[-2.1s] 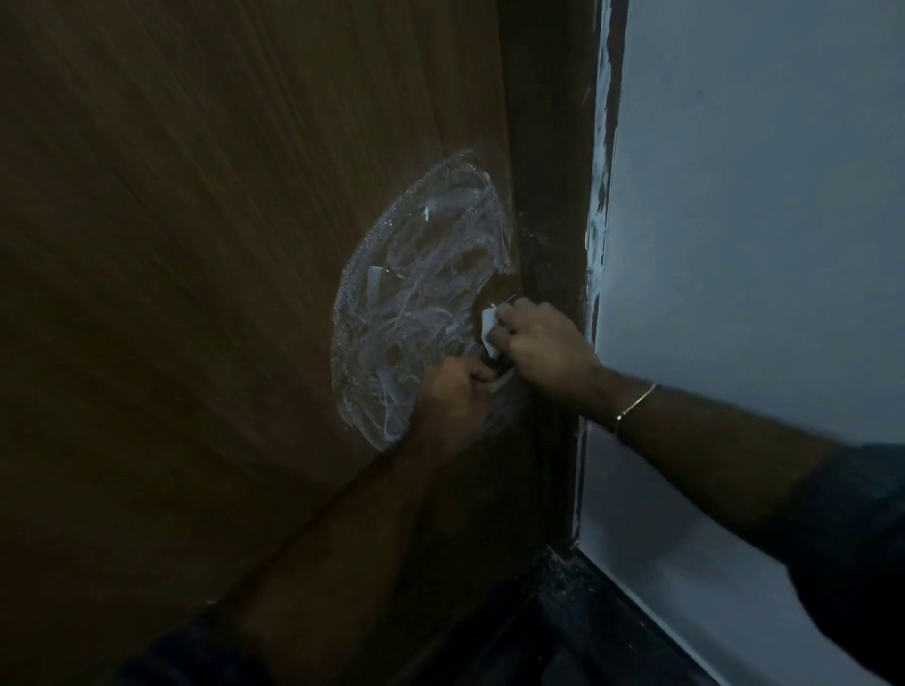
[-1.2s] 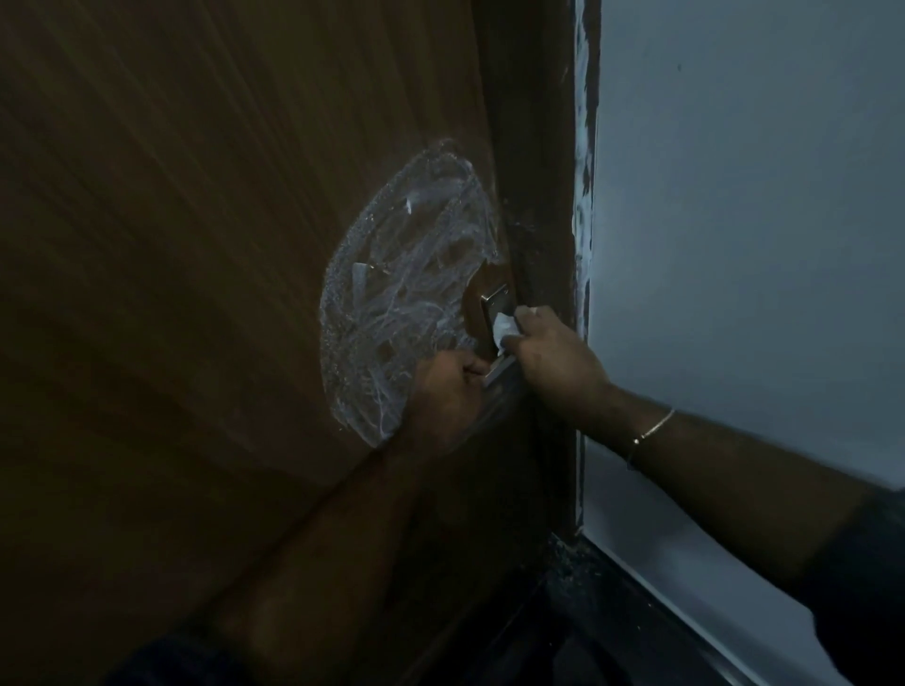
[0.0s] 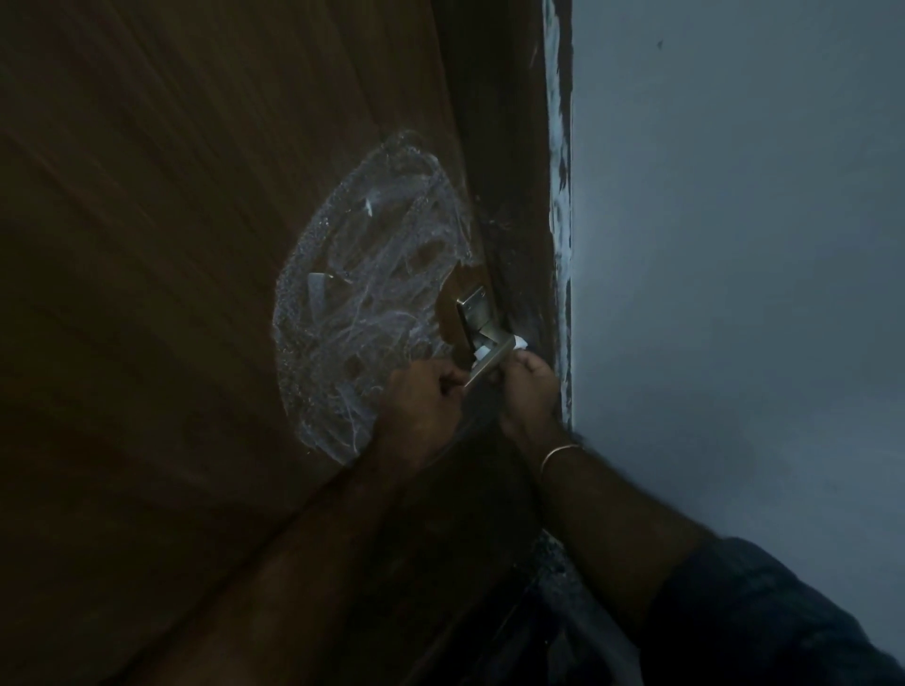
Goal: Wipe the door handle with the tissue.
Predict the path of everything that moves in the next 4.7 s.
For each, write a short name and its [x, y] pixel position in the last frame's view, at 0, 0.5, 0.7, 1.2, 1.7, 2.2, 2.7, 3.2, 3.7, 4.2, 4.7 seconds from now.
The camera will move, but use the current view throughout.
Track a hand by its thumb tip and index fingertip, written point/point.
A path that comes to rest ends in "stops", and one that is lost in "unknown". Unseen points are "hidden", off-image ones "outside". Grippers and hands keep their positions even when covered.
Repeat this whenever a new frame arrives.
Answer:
white tissue: [501, 348] [491, 344] [508, 353] [469, 361] [473, 364] [498, 371] [500, 364] [500, 318] [453, 327] [465, 372] [493, 345]
left hand: [459, 383]/[470, 372] [459, 381]/[472, 374] [460, 381]/[472, 375] [462, 378]/[474, 374] [460, 382]/[472, 378] [459, 385]/[478, 380] [459, 383]/[471, 374] [457, 381]/[470, 374] [450, 383]/[470, 384] [448, 375]/[463, 374] [463, 397]/[448, 368]
right hand: [492, 360]/[490, 356] [498, 355]/[496, 347] [504, 367]/[496, 371] [463, 378]/[461, 372] [469, 384]/[469, 363] [495, 385]/[488, 376] [510, 355]/[500, 341] [512, 310]/[490, 317] [468, 346]/[454, 332] [469, 383]/[466, 387] [500, 356]/[491, 344]

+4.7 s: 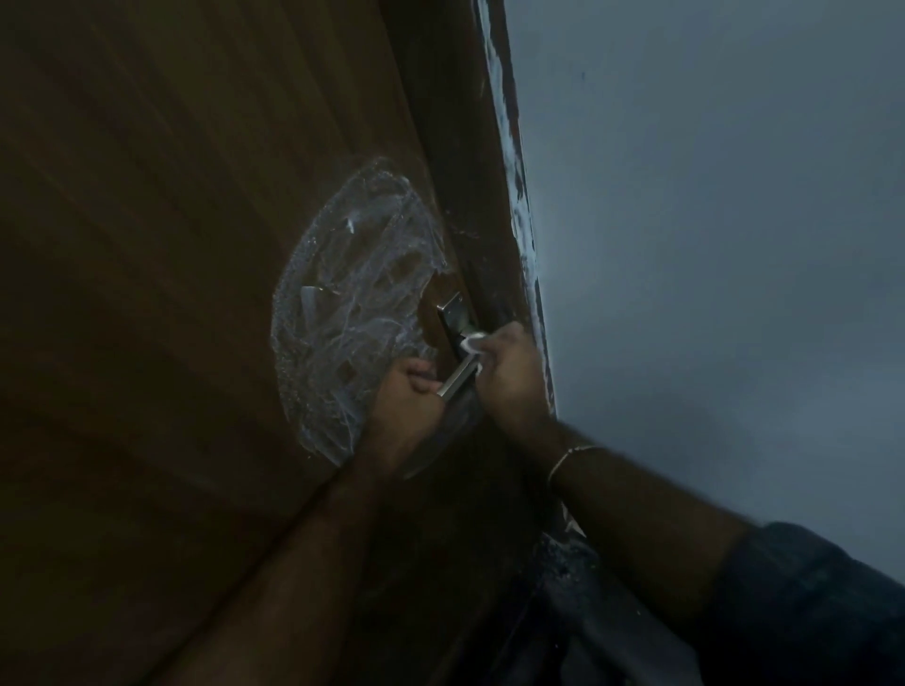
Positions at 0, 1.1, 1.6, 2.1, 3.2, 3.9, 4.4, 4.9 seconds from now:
white tissue: [474, 344] [453, 366] [460, 380] [479, 351] [474, 385] [465, 380] [462, 366] [460, 366]
left hand: [450, 392]/[434, 368] [453, 391]/[467, 382] [453, 393]/[461, 377] [455, 398]/[462, 377] [467, 393]/[460, 384] [441, 357]/[461, 354] [446, 341]/[440, 350] [449, 351]/[452, 350]
right hand: [481, 353]/[472, 343] [457, 388]/[449, 366] [460, 398]/[448, 381] [484, 364]/[484, 356] [485, 381]/[482, 371] [473, 367]/[461, 360] [472, 342]/[459, 342] [470, 348]/[455, 340]

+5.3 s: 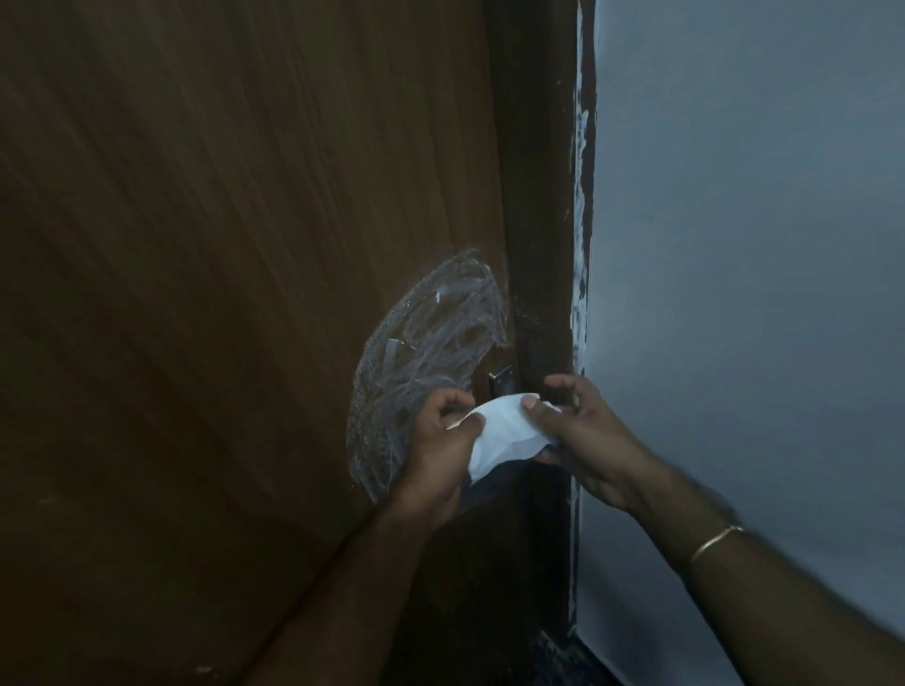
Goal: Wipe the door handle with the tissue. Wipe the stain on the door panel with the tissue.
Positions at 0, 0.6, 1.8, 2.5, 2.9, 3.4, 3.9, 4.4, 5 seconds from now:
white tissue: [506, 431] [510, 427] [505, 329] [499, 292] [497, 276] [496, 273] [496, 284] [524, 311] [526, 366]
left hand: [480, 414]/[480, 401] [507, 415]/[507, 390] [508, 450]/[502, 433] [500, 453]/[501, 448] [505, 453]/[512, 443] [503, 454]/[510, 447] [499, 453]/[503, 430] [498, 455]/[507, 442] [495, 459]/[505, 440]
right hand: [521, 403]/[535, 381] [500, 429]/[499, 378] [511, 341]/[510, 331] [497, 313]/[494, 299] [497, 296]/[496, 280] [493, 294]/[501, 264] [475, 310]/[473, 305] [531, 359]/[527, 348] [548, 398]/[524, 364]

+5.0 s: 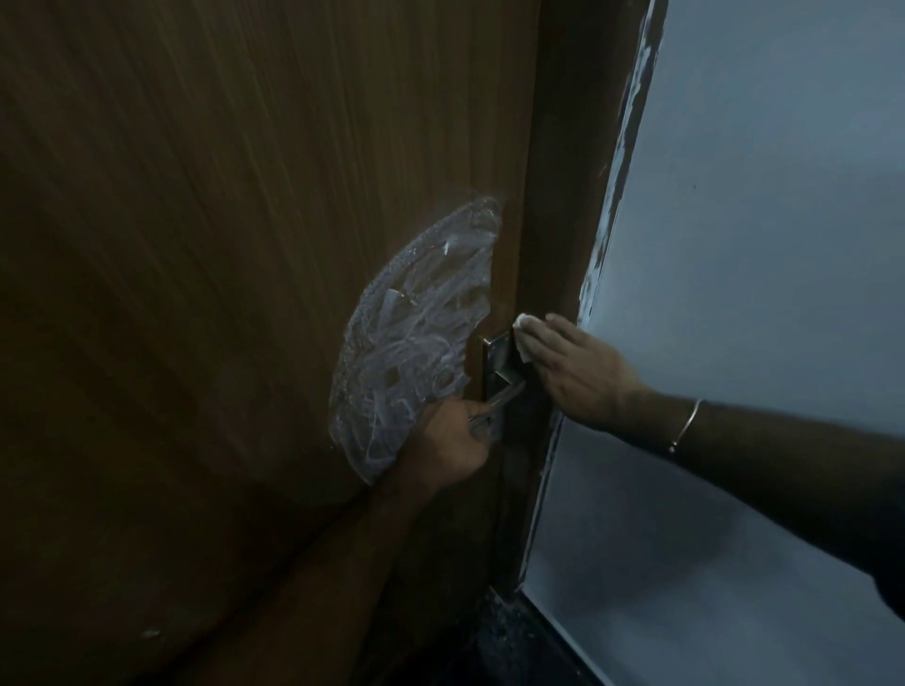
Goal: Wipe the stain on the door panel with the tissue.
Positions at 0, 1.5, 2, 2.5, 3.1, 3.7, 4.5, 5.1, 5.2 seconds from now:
white tissue: [525, 335] [512, 427] [512, 429] [502, 434] [499, 420] [492, 430] [477, 450] [488, 441] [483, 449]
left hand: [486, 430]/[496, 410] [486, 424]/[496, 397] [486, 425]/[498, 398] [483, 429]/[494, 399] [480, 432]/[492, 402] [475, 430]/[494, 404] [471, 431]/[491, 404] stops
right hand: [545, 371]/[522, 334] [538, 466]/[510, 434] [525, 462]/[516, 455] [511, 440]/[507, 439] [502, 422]/[498, 412] [492, 433]/[497, 421] [477, 451]/[480, 441] [493, 449]/[493, 441] [491, 451]/[491, 442]

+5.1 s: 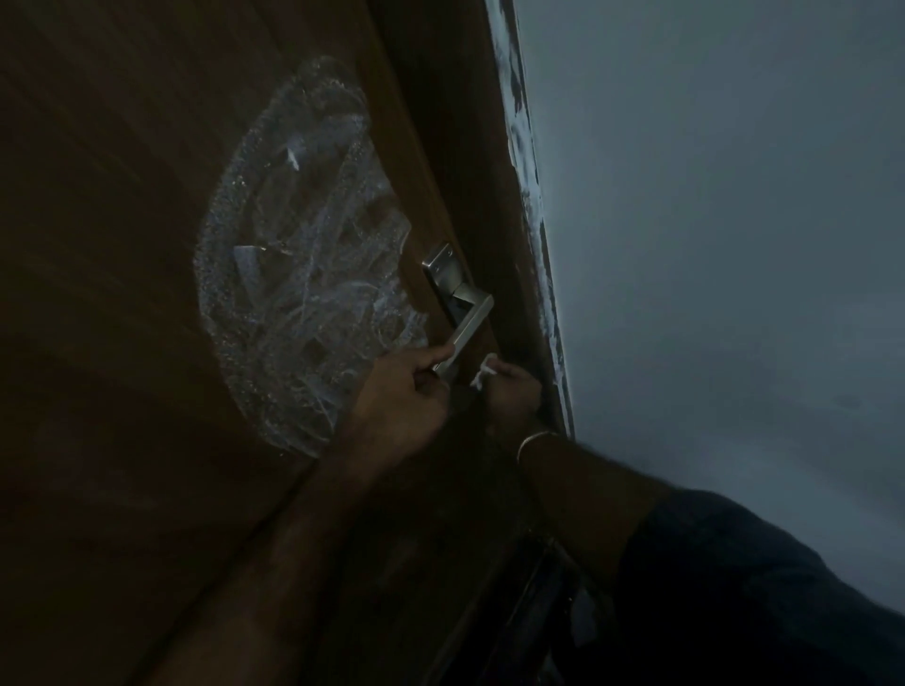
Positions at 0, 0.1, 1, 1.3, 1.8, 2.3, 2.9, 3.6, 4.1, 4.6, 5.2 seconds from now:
white tissue: [484, 371] [481, 381] [461, 366] [454, 374] [442, 389] [429, 374] [418, 350] [405, 320] [387, 281] [393, 212] [374, 204]
left hand: [437, 383]/[455, 337] [439, 381]/[455, 337] [456, 406]/[451, 339] [455, 432]/[445, 350] [415, 484]/[410, 406] [390, 496]/[373, 416] [331, 494]/[231, 428] [322, 500]/[226, 430] [315, 498]/[221, 425] [309, 500]/[214, 424] [297, 483]/[204, 415]
right hand: [491, 377]/[490, 368] [488, 381]/[488, 370] [451, 371]/[455, 360] [443, 384]/[446, 372] [444, 392]/[452, 376] [434, 384]/[438, 372] [393, 425]/[405, 356] [344, 380]/[394, 318] [320, 336]/[384, 270] [327, 282]/[388, 205] [329, 277]/[372, 188]

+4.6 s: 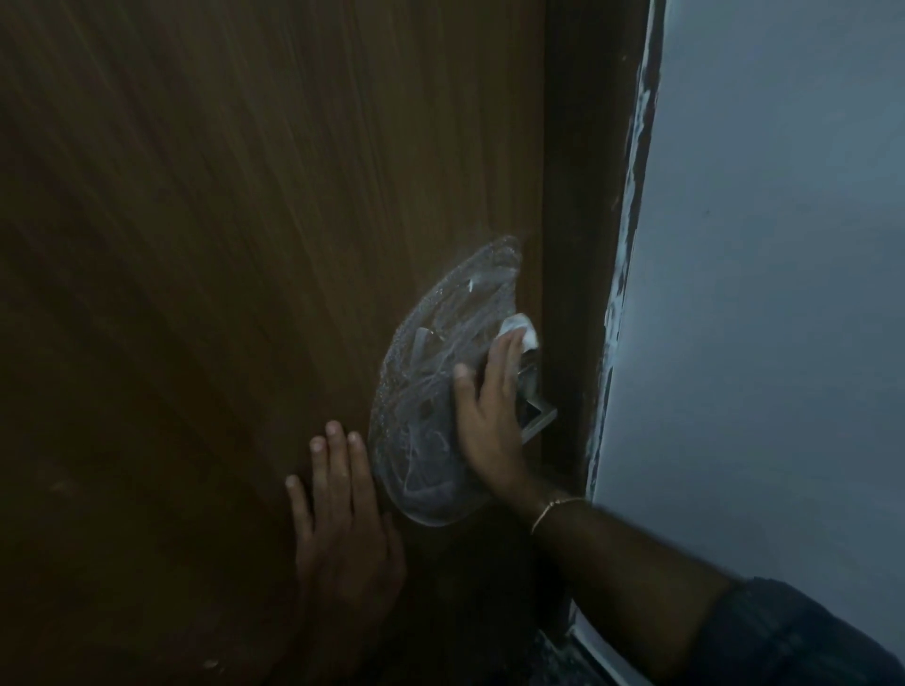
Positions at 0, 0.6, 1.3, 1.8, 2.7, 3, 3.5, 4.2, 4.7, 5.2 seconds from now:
white tissue: [518, 334] [507, 326] [521, 276] [527, 269] [511, 286] [514, 299] [516, 273] [512, 270] [517, 283] [512, 279]
left hand: [384, 523]/[348, 438] [387, 504]/[345, 430] [386, 501]/[346, 427] [395, 486]/[352, 414] [391, 484]/[352, 404] [395, 476]/[355, 394] [396, 449]/[355, 364] [399, 431]/[355, 344] [402, 434]/[357, 355] [400, 430]/[356, 346]
right hand: [460, 365]/[513, 327] [463, 362]/[507, 314] [478, 320]/[520, 271] [483, 312]/[524, 265] [494, 310]/[507, 273] [501, 315]/[510, 286] [518, 285]/[514, 260] [513, 271]/[512, 257] [518, 282]/[514, 270] [512, 278]/[507, 262]

